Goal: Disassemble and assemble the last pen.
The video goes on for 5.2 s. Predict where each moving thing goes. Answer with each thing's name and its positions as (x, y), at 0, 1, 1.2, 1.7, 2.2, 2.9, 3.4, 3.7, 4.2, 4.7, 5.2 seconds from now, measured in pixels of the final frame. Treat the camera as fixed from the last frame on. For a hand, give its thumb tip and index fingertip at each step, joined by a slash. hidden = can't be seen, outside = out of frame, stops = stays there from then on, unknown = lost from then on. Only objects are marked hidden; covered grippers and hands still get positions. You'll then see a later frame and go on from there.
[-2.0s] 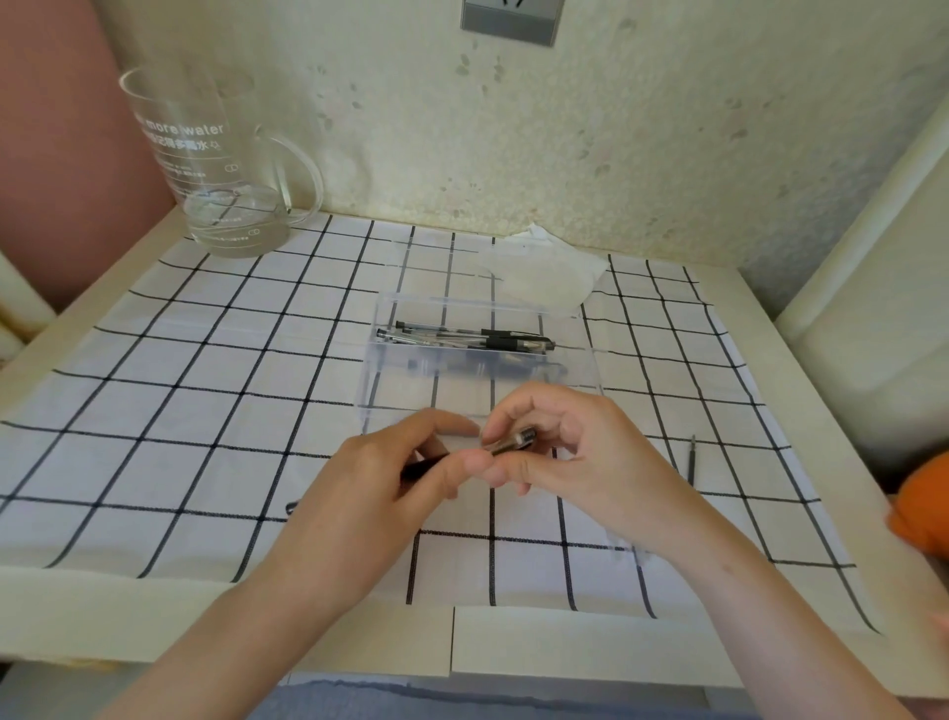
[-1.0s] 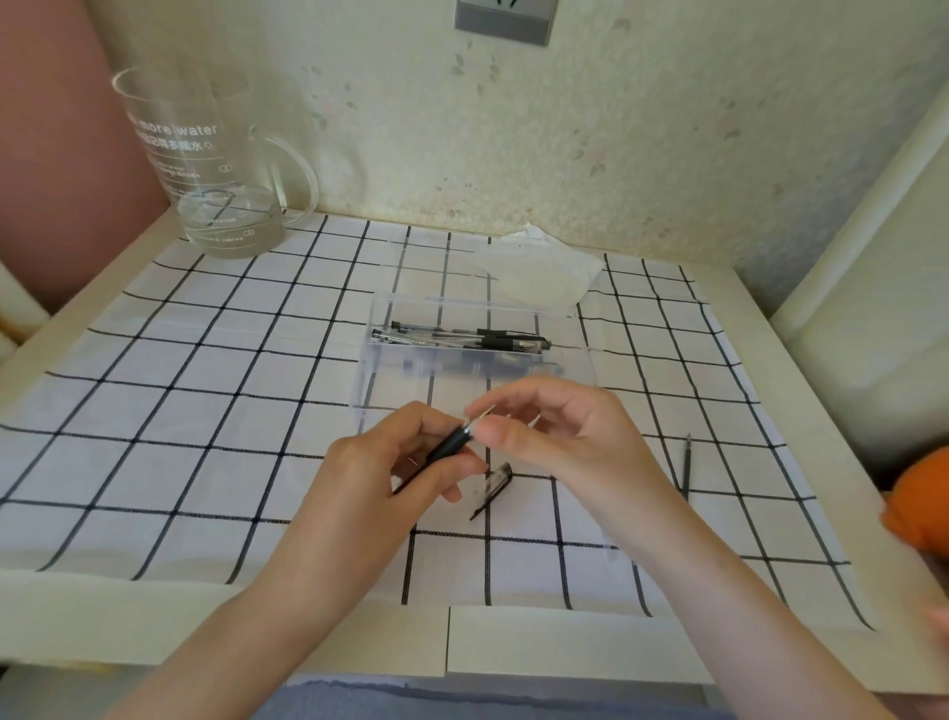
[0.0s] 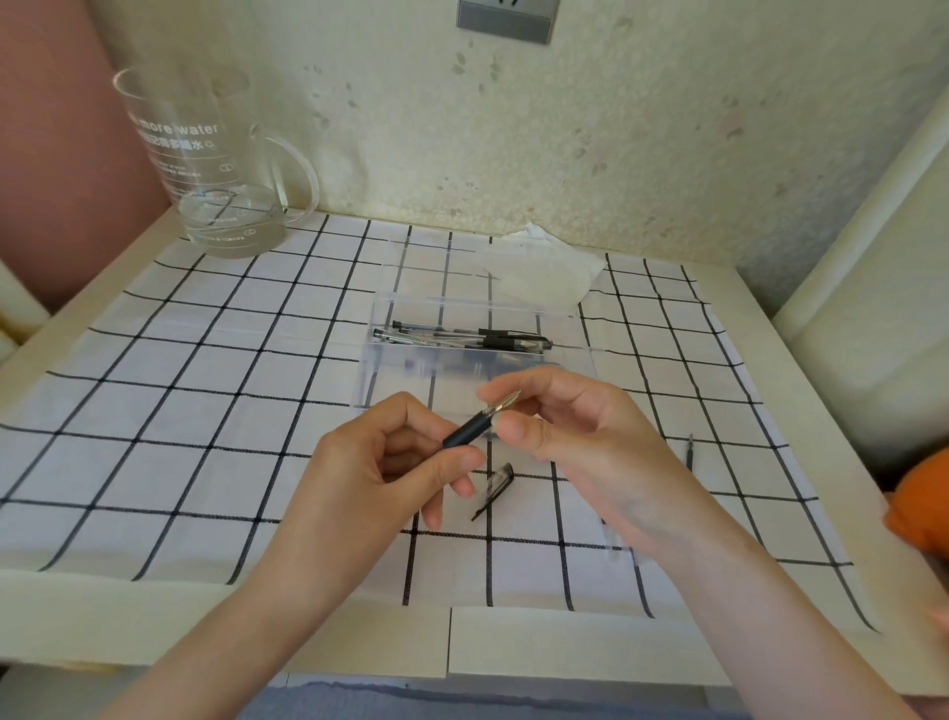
metal pen tip cone: (506, 401) (507, 402) (507, 403) (506, 403) (518, 391) (505, 514) stops
black ink refill: hidden hidden hidden hidden hidden (492, 391) (510, 399) (590, 348) (632, 458) hidden hidden
right hand: (488, 426)/(480, 399) (500, 418)/(479, 384) (488, 425)/(482, 405) (493, 415)/(480, 397) (505, 408)/(503, 399) (497, 538)/(489, 514) (497, 413)/(493, 400) (650, 302)/(636, 304) (623, 381)/(620, 391) (494, 410)/(487, 395) (465, 420)/(480, 412)

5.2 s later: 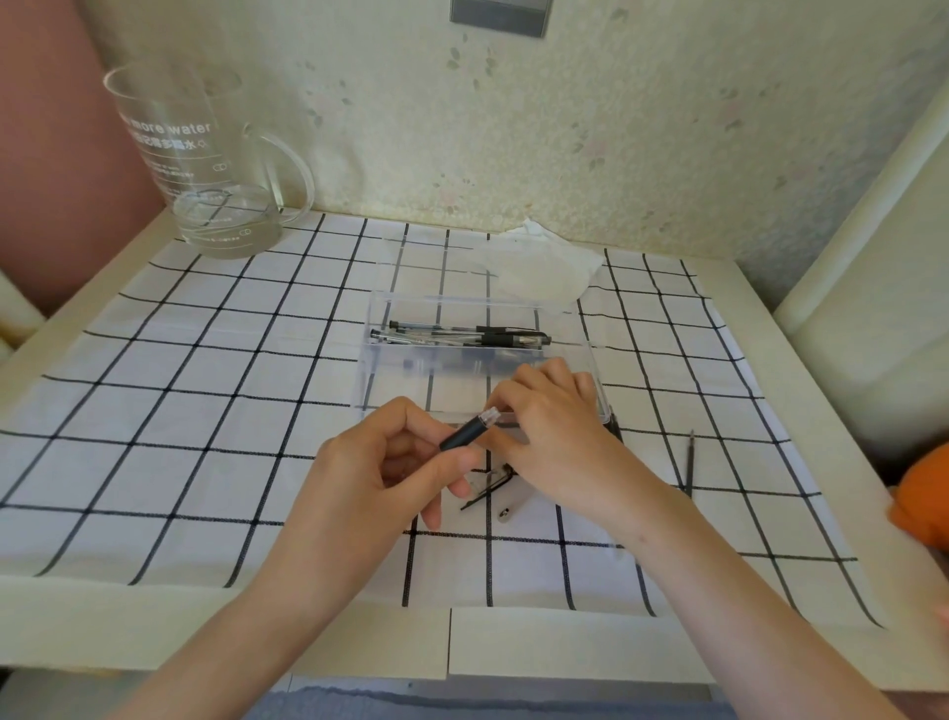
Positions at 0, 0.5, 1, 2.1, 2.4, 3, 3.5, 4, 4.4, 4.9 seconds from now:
clear pen with black grip: (461, 435) (459, 431) (456, 428) (444, 421) (442, 414) (445, 417) (447, 420) (450, 423) (452, 426) (459, 431)
metal pen tip cone: (504, 514) (504, 514) (504, 514) (504, 514) (504, 514) (500, 507) (527, 367) (511, 382) (482, 406) (489, 414)
black ink refill: (506, 426) (496, 391) (498, 360) (560, 336) (476, 383) (480, 385) (487, 390) (492, 394) hidden hidden
left hand: (481, 458)/(461, 453) (477, 452)/(459, 452) (476, 449)/(454, 450) (462, 444)/(472, 413) (455, 437)/(464, 418) (460, 435)/(467, 420) (459, 441)/(465, 428) (465, 445)/(471, 430) (469, 448)/(473, 434) (474, 455)/(479, 438)
right hand: (463, 419)/(478, 411) (480, 392)/(473, 391) (499, 410)/(474, 355) (579, 309)/(553, 325) (476, 442)/(472, 421) (487, 512)/(484, 509) (529, 370)/(520, 364) (514, 380)/(501, 374) (489, 405)/(479, 400) (492, 385)/(476, 392)

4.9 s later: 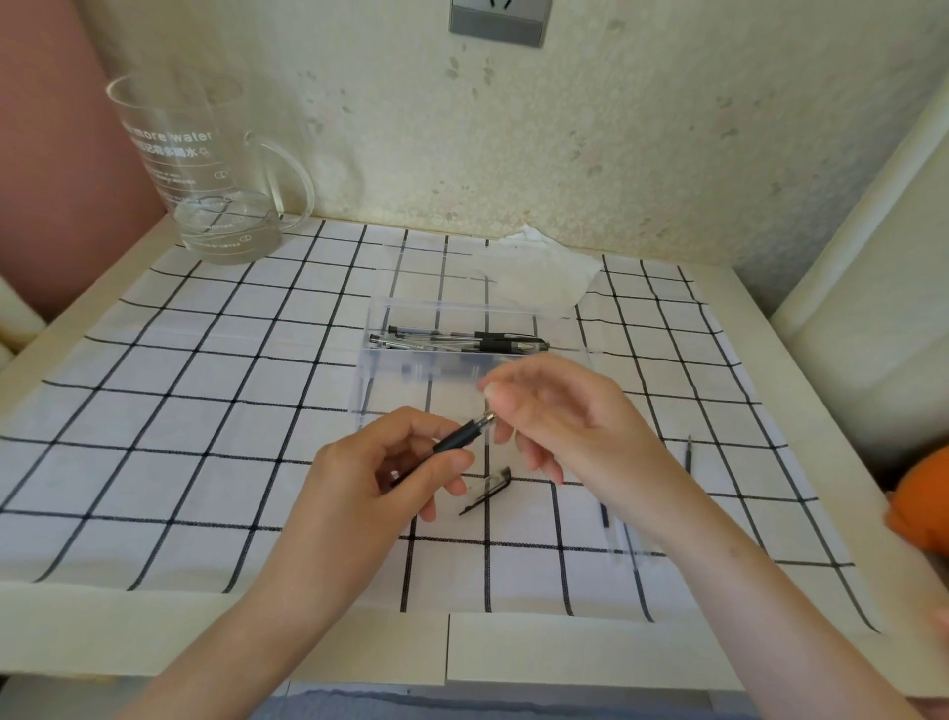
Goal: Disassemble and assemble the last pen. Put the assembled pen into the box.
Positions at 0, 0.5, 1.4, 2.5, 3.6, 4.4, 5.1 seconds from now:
clear pen with black grip: (457, 436) (452, 432) (450, 432) (425, 400) (449, 444) (492, 361) (467, 337)
pen cap with black clip: (488, 488) (488, 488) (488, 488) (484, 492) (497, 423) (536, 349) (516, 344)
metal pen tip cone: (486, 420) (479, 414) (478, 415) (454, 375) hidden hidden hidden
left hand: (472, 460)/(477, 443) (465, 456)/(471, 440) (464, 455)/(469, 440) (422, 412)/(439, 419) (447, 458)/(466, 449) (435, 426)/(437, 366) (453, 462)/(464, 422)
right hand: (490, 391)/(474, 398) (481, 410)/(473, 403) (476, 417)/(459, 394) (484, 504)/(473, 483) (499, 424)/(480, 418) (571, 342)/(554, 330) (547, 330)/(525, 305)

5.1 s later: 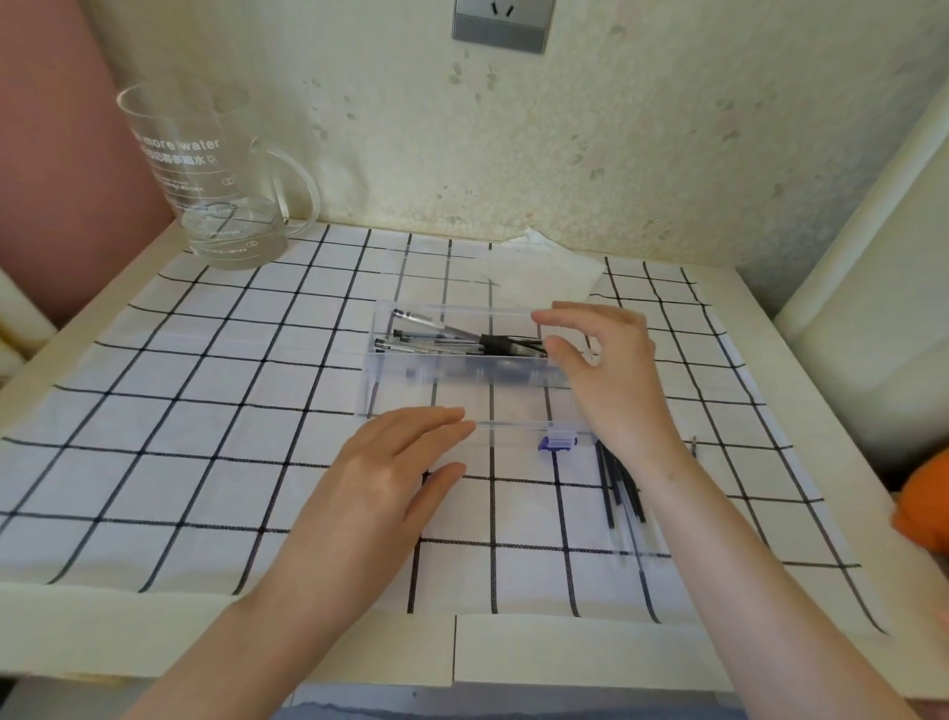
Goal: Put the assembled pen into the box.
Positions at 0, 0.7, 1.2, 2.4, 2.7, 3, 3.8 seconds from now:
black ink refill: (692, 448) (663, 490) hidden hidden hidden hidden hidden
bunch of black ink refills: (614, 480) (614, 480) (594, 476) (572, 514) (569, 518) (566, 516) (450, 376)
left hand: (459, 464)/(470, 424) (580, 529)/(591, 480) (589, 545)/(572, 484) (510, 540)/(544, 530) (516, 557)/(539, 541) (510, 561)/(538, 540) (421, 397)/(444, 372)
right hand: (551, 332)/(529, 308) (638, 468)/(649, 460) (618, 469)/(593, 472) (586, 517)/(582, 519) (577, 514)/(568, 514) (580, 513)/(568, 515) (460, 381)/(450, 369)

